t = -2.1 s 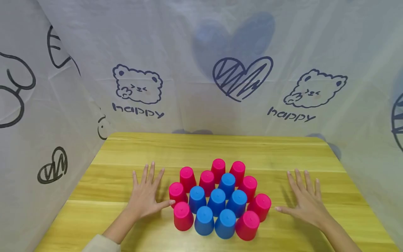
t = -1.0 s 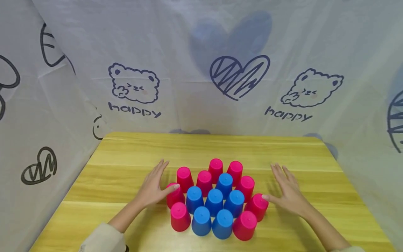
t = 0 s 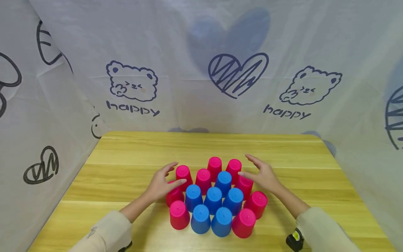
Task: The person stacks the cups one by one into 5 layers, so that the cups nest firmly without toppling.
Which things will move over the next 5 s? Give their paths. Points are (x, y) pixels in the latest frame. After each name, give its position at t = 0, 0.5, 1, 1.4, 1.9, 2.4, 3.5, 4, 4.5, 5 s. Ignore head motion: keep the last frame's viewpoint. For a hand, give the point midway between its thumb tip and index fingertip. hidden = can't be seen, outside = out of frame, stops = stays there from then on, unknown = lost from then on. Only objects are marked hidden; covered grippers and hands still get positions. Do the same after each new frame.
pink plastic cup: (184, 177) (184, 177) (184, 177) (184, 177) (184, 176) (183, 172) (184, 161) (186, 158) stops
pink plastic cup: (234, 169) (234, 169) (234, 169) (233, 169) (233, 169) (233, 168) (234, 160) (230, 152) (224, 149) (217, 148)
left hand: (181, 169) (182, 168) (183, 168) (183, 168) (183, 167) (182, 162) (184, 152) (187, 149) stops
right hand: (239, 161) (236, 159) (234, 160) (233, 163) (232, 163) (232, 161) (235, 152) (231, 144) (225, 142) (218, 141)

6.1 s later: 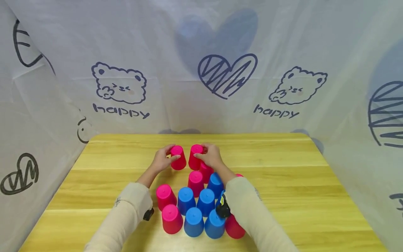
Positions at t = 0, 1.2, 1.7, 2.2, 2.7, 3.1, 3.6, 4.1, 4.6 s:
pink plastic cup: (206, 172) (206, 172) (206, 172) (206, 172) (206, 169) (206, 169) (209, 164) (211, 160) (211, 159)
left hand: (177, 149) (173, 151) (166, 153) (165, 161) (167, 174) (167, 179) (169, 182) (168, 184) (167, 186)
right hand: (196, 148) (196, 148) (201, 151) (206, 158) (205, 161) (205, 161) (208, 156) (210, 152) (208, 151)

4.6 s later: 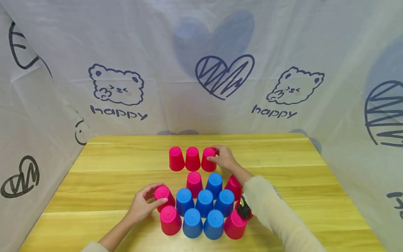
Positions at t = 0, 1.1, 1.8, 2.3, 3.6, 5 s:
pink plastic cup: (164, 197) (165, 197) (163, 195) (163, 189) (170, 169) (192, 156)
left hand: (166, 188) (166, 190) (165, 187) (164, 178) (170, 159) (193, 148)
right hand: (207, 151) (206, 150) (212, 149) (219, 154) (230, 174) (232, 178)

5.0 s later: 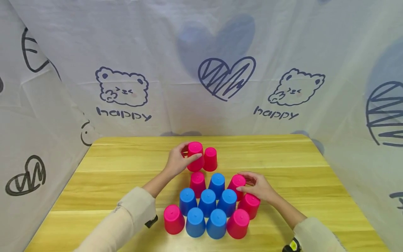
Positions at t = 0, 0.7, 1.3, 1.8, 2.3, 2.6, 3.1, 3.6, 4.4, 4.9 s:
pink plastic cup: (195, 156) (208, 155) (220, 155) (222, 157) (225, 159) (224, 162) (228, 164) (228, 162) stops
pink plastic cup: (237, 186) (238, 186) (239, 185) (239, 185) (240, 185) (240, 185) (239, 185) (242, 186) (242, 184) (243, 179)
left hand: (196, 148) (206, 146) (217, 146) (221, 148) (224, 152) (224, 154) (227, 157) (227, 155) (227, 148) (222, 146)
right hand: (235, 178) (236, 177) (237, 176) (238, 176) (238, 176) (239, 176) (239, 177) (241, 177) (242, 174) (242, 169)

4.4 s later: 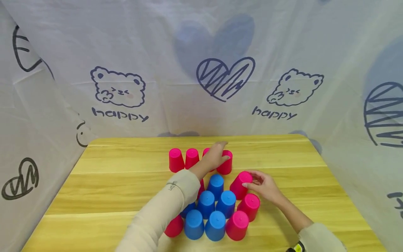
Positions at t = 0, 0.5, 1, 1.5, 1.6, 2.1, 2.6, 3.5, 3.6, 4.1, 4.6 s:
pink plastic cup: (241, 185) (242, 180) (243, 174) (242, 169) (242, 168) (242, 167) (243, 165) stops
left hand: (226, 149) (221, 147) (210, 156) (202, 165) (201, 167) (197, 173) stops
right hand: (241, 175) (241, 170) (242, 164) (241, 159) (241, 158) (240, 157) (240, 155) (240, 154) (240, 154) (241, 152) (248, 151)

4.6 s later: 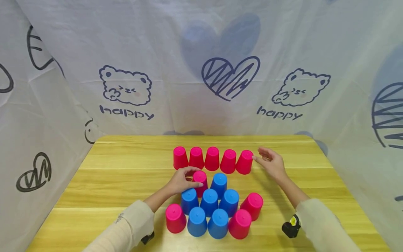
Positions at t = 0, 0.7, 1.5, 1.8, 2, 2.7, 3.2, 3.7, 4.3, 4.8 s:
pink plastic cup: (200, 183) (200, 183) (200, 183) (200, 182) (200, 182) (196, 180) (192, 176) (188, 171) (184, 162) (183, 154)
pink plastic cup: (252, 205) (252, 205) (252, 205) (252, 205) (253, 205) (252, 206) (254, 202) (256, 193) (256, 179) (254, 165)
right hand: (252, 151) (251, 164) (247, 184) (249, 190) (250, 193) (250, 196) (251, 192) (254, 183) (255, 169) (251, 156)

